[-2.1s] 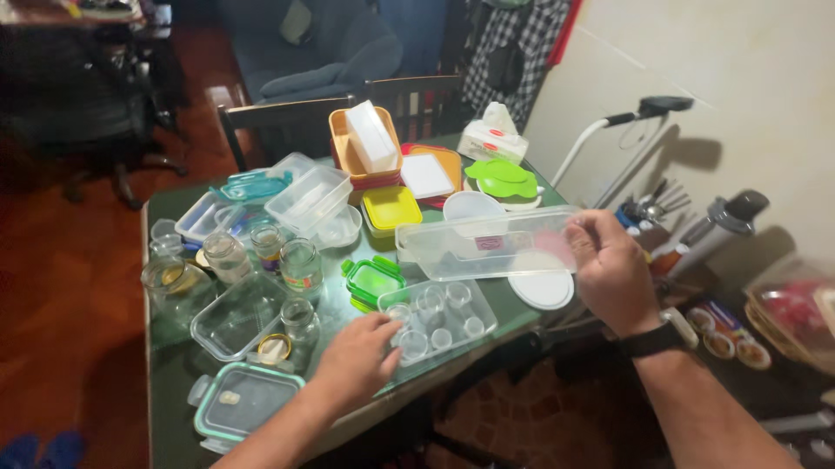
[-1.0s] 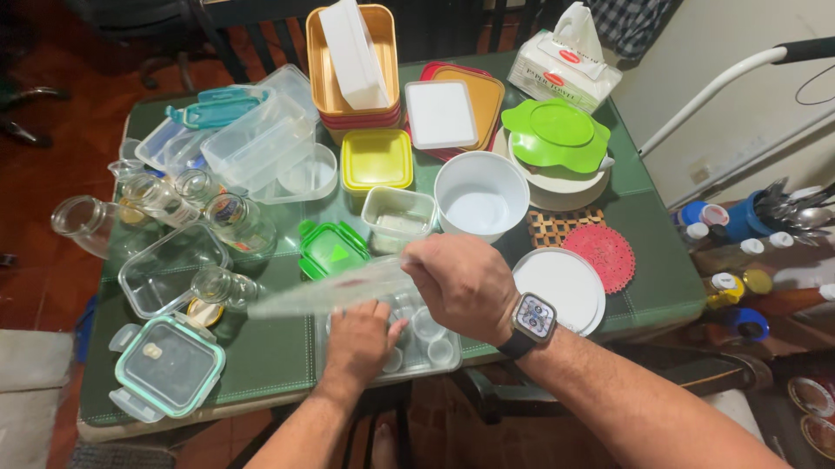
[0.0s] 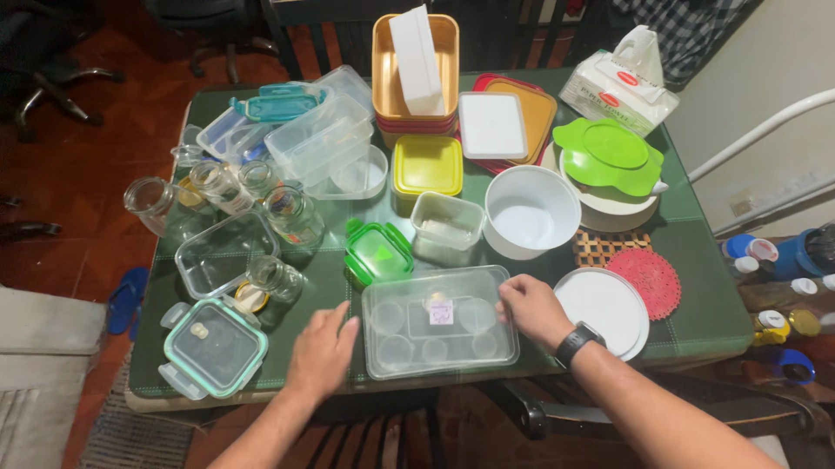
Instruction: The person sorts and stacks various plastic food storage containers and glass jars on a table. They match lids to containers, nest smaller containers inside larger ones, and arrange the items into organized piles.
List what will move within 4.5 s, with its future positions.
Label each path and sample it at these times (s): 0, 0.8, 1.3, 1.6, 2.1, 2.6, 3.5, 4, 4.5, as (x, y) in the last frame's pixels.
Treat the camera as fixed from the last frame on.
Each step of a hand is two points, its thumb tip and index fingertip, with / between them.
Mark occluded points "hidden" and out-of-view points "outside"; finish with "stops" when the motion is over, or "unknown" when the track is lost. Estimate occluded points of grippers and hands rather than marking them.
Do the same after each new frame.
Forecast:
left hand: (360, 326)/(352, 300) (373, 332)/(362, 301) (422, 361)/(392, 295) (429, 360)/(396, 293) (346, 331)/(326, 293) (39, 413)/(97, 395) (39, 334)/(47, 323) outside (58, 154)/(67, 151)
right hand: (505, 284)/(504, 291) (492, 306)/(500, 307) (448, 354)/(453, 288) (451, 350)/(452, 284) (397, 330)/(392, 282) (239, 387)/(247, 355) (65, 343)/(85, 321) (7, 255)/(37, 237) (28, 120)/(52, 116)

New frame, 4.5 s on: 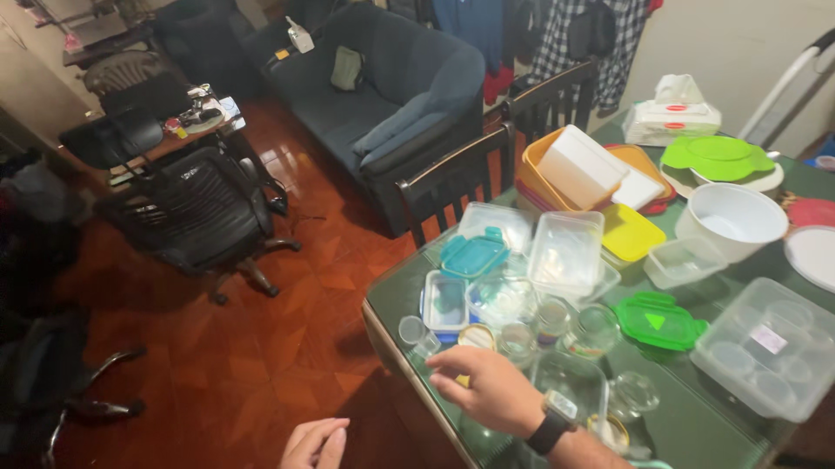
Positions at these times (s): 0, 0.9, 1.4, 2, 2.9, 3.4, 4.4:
clear rectangular plastic container: (566, 253) (550, 251) (593, 265) (577, 238) (559, 257) (556, 252) (525, 162)
translucent rectangular plastic lid: (496, 227) (496, 227) (496, 227) (496, 227) (479, 212) (458, 163) (501, 131)
left hand: (337, 433)/(339, 424) (391, 261)/(398, 262) (416, 224)/(423, 226) (430, 206)/(434, 209) (454, 197)/(454, 201) (451, 159)/(460, 151) (451, 162)/(451, 149)
right hand: (433, 381)/(429, 367) (558, 258)/(585, 246) (604, 244)/(606, 252) (578, 227)/(592, 223) (568, 231)/(594, 235) (560, 239)/(572, 240) (537, 149)/(535, 145)

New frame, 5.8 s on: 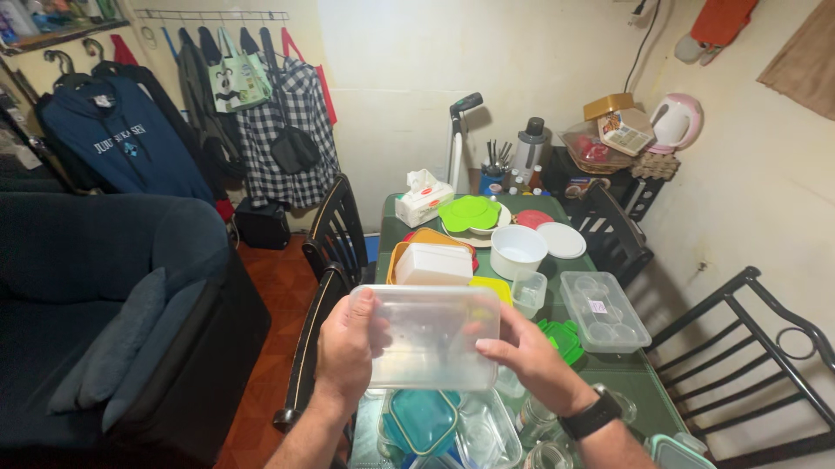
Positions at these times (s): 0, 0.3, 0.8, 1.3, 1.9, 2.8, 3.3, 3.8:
clear rectangular plastic container: (428, 340) (428, 336) (441, 315) (422, 358) (426, 321) (450, 360) (553, 304) (601, 283)
translucent rectangular plastic lid: (428, 335) (428, 333) (441, 312) (421, 356) (426, 317) (447, 357) (548, 299) (597, 282)
left hand: (367, 292)/(385, 307) (361, 291)/(384, 310) (363, 296)/(392, 308) (376, 292)/(395, 312) (370, 306)/(388, 306) (395, 343)/(408, 346) (404, 391)/(389, 374) (384, 432)/(357, 401)
right hand: (477, 345)/(470, 302) (467, 345)/(457, 328) (459, 329)/(448, 316) (452, 370)/(435, 336) (476, 345)/(465, 315) (491, 366)/(484, 314) (580, 333)/(581, 290) (625, 292)/(620, 289)

